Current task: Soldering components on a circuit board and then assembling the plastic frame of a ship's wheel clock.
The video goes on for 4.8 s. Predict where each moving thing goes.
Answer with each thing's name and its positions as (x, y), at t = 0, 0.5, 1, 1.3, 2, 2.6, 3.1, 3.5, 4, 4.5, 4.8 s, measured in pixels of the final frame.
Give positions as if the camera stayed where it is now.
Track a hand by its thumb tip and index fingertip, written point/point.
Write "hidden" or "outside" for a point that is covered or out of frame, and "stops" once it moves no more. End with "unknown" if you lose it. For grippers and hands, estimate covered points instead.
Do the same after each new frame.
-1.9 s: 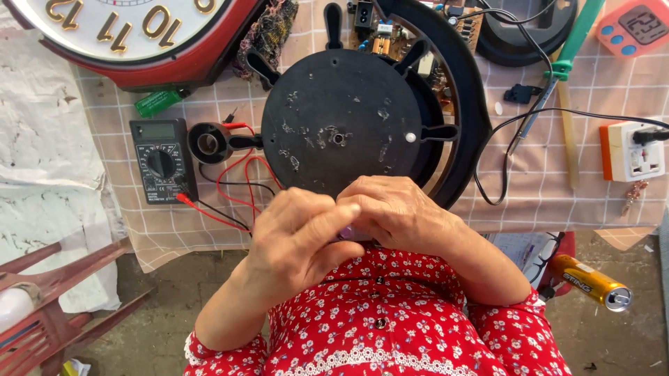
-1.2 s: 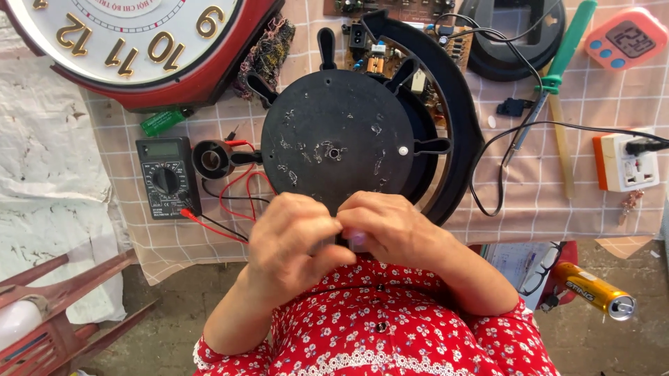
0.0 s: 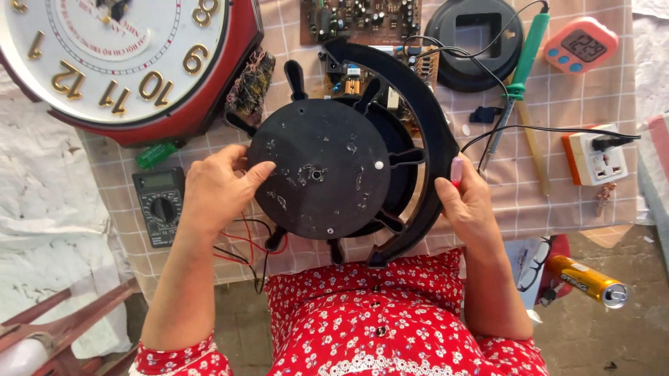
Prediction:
black ship's wheel and anchor clock frame: (340, 167) (334, 163) (319, 157) (329, 155) (341, 152) (328, 149) (273, 115) (164, 105) (313, 180) (332, 178) (340, 175)
flat dark grey dial disc with glue marks: (318, 172) (310, 167) (291, 164) (301, 163) (318, 160) (295, 162) (237, 135) (132, 154) (285, 197) (313, 187) (320, 185)
large round black clock back cover: (349, 167) (349, 167) (349, 167) (349, 167) (349, 167) (352, 159) (351, 159) (384, 60) outside outside outside
small screwdriver with clear and red handle: (456, 175) (454, 146) (438, 113) (449, 112) (461, 129) (439, 139) (423, 146) (483, 55) outside (503, 60) (464, 150)
left hand: (275, 163)/(254, 158) (261, 160)/(248, 166) (243, 161)/(250, 159) (245, 158)/(251, 164) (273, 166)/(258, 146) (252, 167)/(256, 136) (190, 163)/(196, 135) (95, 199)/(120, 159) (234, 216)/(248, 196) (272, 204)/(283, 192) (284, 203)/(273, 198)
right hand: (436, 180)/(435, 152) (437, 154)/(425, 144) (427, 131)/(412, 117) (436, 125)/(423, 109) (463, 132)/(442, 115) (421, 165)/(418, 146) (404, 151)/(401, 137) (461, 69)/(457, 61) outside (481, 66)/(466, 56) (451, 155)/(440, 140)

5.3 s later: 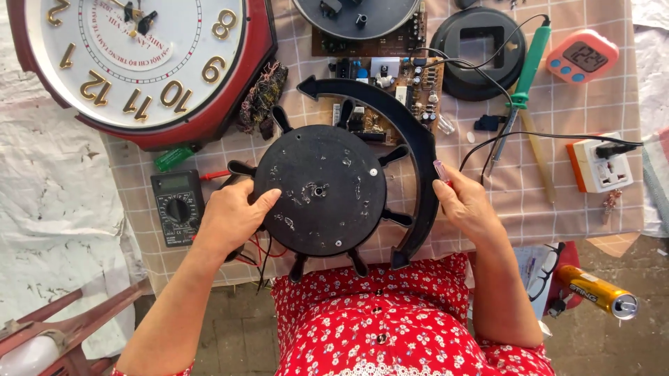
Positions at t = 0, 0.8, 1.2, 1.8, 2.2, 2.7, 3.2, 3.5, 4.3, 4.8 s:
black ship's wheel and anchor clock frame: (337, 184) (332, 187) (324, 188) (324, 185) (333, 184) (326, 187) (318, 191) stops
flat dark grey dial disc with glue marks: (319, 191) (322, 192) (317, 190) (315, 187) (321, 187) (316, 189) (314, 191) (319, 188) (327, 180) (319, 184)
small screwdriver with clear and red handle: (442, 174) (445, 171) (446, 171) (451, 170) (445, 175) (451, 180) (355, 157) (363, 156) (381, 154) (376, 156)
left hand: (278, 190)/(258, 210) (274, 247)/(279, 239) (263, 257)/(262, 237) (252, 241)/(263, 229) (273, 238)/(275, 232) (275, 238)/(269, 219) (271, 241)/(264, 218) (279, 239)/(269, 214) (287, 225)/(275, 204) (278, 218)/(258, 237)
right hand: (437, 184)/(430, 166) (436, 180)/(443, 187) (433, 178)/(435, 193) (439, 178)/(432, 190) (435, 181)/(429, 184) (426, 188)/(425, 162) (356, 167)/(356, 144) (362, 167)/(364, 144) (378, 165)/(376, 141) (365, 172)/(370, 148)

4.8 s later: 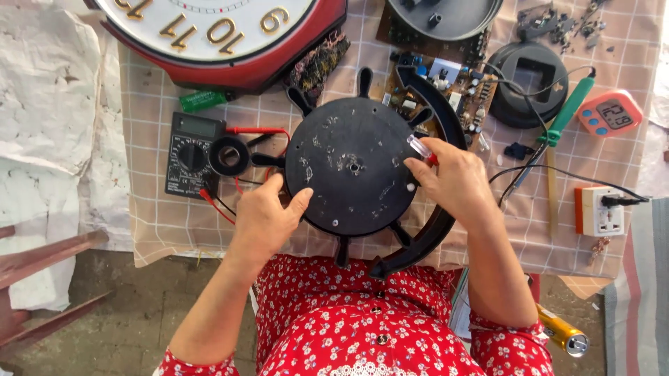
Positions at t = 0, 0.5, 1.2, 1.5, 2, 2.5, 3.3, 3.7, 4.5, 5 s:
black ship's wheel and anchor clock frame: (361, 170) (358, 169) (359, 167) (353, 168) (355, 167) (355, 160) (360, 171) (357, 175) (365, 184) (338, 175)
flat dark grey dial disc with glue marks: (353, 167) (466, 89) (523, 64) stops
small screwdriver with clear and red handle: (423, 151) (578, 112) (437, 170) (360, 173) (363, 199) (525, 175) (479, 169) (474, 177) (488, 176) (459, 175)
round clear glass pane: hidden (348, 166) (350, 164) (343, 166) (349, 168) (348, 158) (354, 167) (352, 171) (358, 181) (333, 171)
left hand: (312, 189)/(282, 205) (293, 186)/(285, 184) (298, 186)/(283, 176) (293, 187)/(282, 178) (295, 187)/(282, 172) (286, 179)/(280, 191) (302, 184)/(294, 179) (312, 193)/(289, 183) (321, 199)/(318, 177) (301, 199)/(301, 199)
right hand: (410, 164)/(418, 143) (522, 120)/(527, 106) (439, 154)/(428, 156) (374, 156)/(356, 143) (376, 189)/(364, 181) (504, 167)/(500, 153) (464, 176)/(459, 162) (458, 182)/(456, 179) (465, 183)/(460, 182) (446, 186)/(437, 174)

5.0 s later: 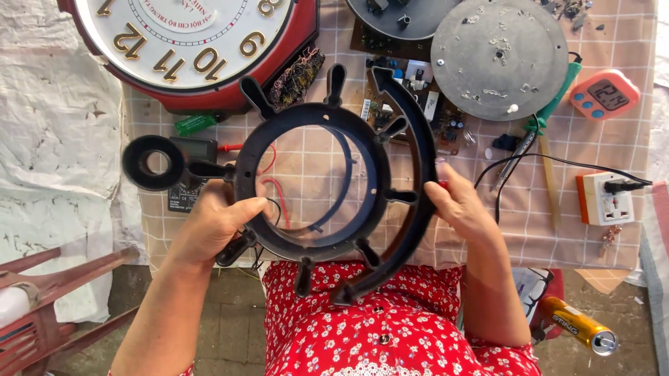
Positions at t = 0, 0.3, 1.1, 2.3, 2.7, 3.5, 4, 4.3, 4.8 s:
black ship's wheel and anchor clock frame: (316, 184) (308, 183) (340, 187) (351, 187) (349, 183) (342, 186) (349, 194) (348, 186) (350, 174)
small screwdriver with clear and red handle: (442, 174) (432, 173) hidden (413, 161) (481, 161) (397, 170) (392, 164) (389, 158) (402, 163)
round clear glass pane: (310, 181) (303, 178) (326, 183) (342, 182) (341, 180) (332, 180) (339, 188) (341, 182) (340, 174)
thin dark plastic bezel ring: (298, 180) (298, 180) (327, 188) (341, 185) (338, 181) hidden hidden hidden hidden
left hand: (274, 210)/(275, 210) (265, 209)/(264, 208) (278, 197)/(286, 187) (298, 193)/(290, 205) (298, 192)/(279, 214) (292, 221)/(282, 236) (297, 233)/(287, 220) (297, 219)/(277, 208) (289, 197)/(277, 174)
right hand: (429, 186)/(422, 175) (420, 183)/(416, 168) (413, 200)/(400, 170) (430, 134)/(415, 135) (474, 176)/(464, 171) (396, 172)/(402, 158) (398, 171)/(406, 167) (396, 165)/(405, 159) (402, 176)/(417, 163)

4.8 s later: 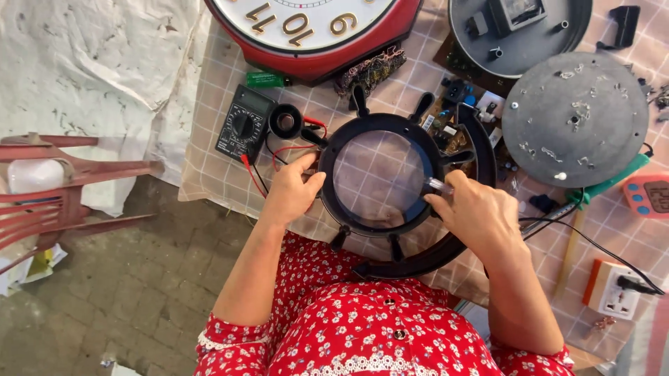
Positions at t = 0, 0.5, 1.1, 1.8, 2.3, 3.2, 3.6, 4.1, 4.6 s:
black ship's wheel and anchor clock frame: (387, 178) (377, 177) (367, 173) (377, 178) (372, 173) (375, 166) (375, 169) (370, 172) (371, 177)
small screwdriver with clear and red handle: (438, 186) (344, 196) (366, 149) (436, 127) outside (445, 152) (433, 156) (430, 152) hidden
round clear glass pane: (379, 175) (375, 173) (371, 174) (401, 162) (593, 124) (573, 123) stops
thin dark plastic bezel ring: hidden hidden hidden hidden hidden hidden hidden (364, 174) (339, 180)
left hand: (325, 176)/(321, 151) (318, 178)/(314, 155) (316, 180)/(313, 156) (320, 179)/(316, 158) (316, 180)/(319, 162) (314, 168)/(324, 150) (320, 186)/(317, 154) (317, 183)/(321, 174) (322, 197)/(326, 189)
right hand: (433, 197)/(452, 190) (340, 201)/(341, 171) (365, 160)/(357, 125) (439, 159)/(438, 142) (663, 137)/(668, 142) (440, 157)/(448, 142) (438, 158)/(443, 150) (417, 164)/(429, 139) (361, 261)/(357, 223)

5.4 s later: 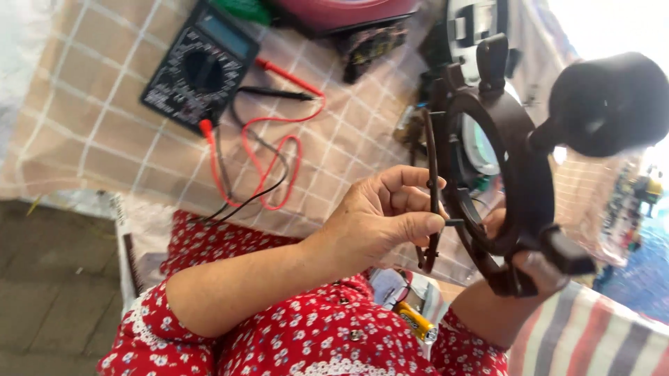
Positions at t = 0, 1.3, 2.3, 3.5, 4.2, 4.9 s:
black ship's wheel and anchor clock frame: (507, 167) (493, 220) (499, 219) (436, 194) (419, 202) (428, 187)
small screwdriver with clear and red handle: hidden hidden hidden hidden (471, 197) (485, 187)
thin dark plastic bezel ring: (431, 191) (477, 215) (461, 231) (425, 193) (409, 194) (419, 184)
left hand: (435, 223)/(440, 185) (471, 231)/(469, 201) (480, 233)/(464, 202) (382, 222)/(370, 194) (360, 190)/(366, 194) (366, 169)/(373, 179)
right hand: (524, 258)/(498, 236) (477, 288)/(474, 275) (490, 287)/(478, 268) (516, 218)/(509, 213) (478, 209)/(439, 200) (472, 215)/(457, 205)

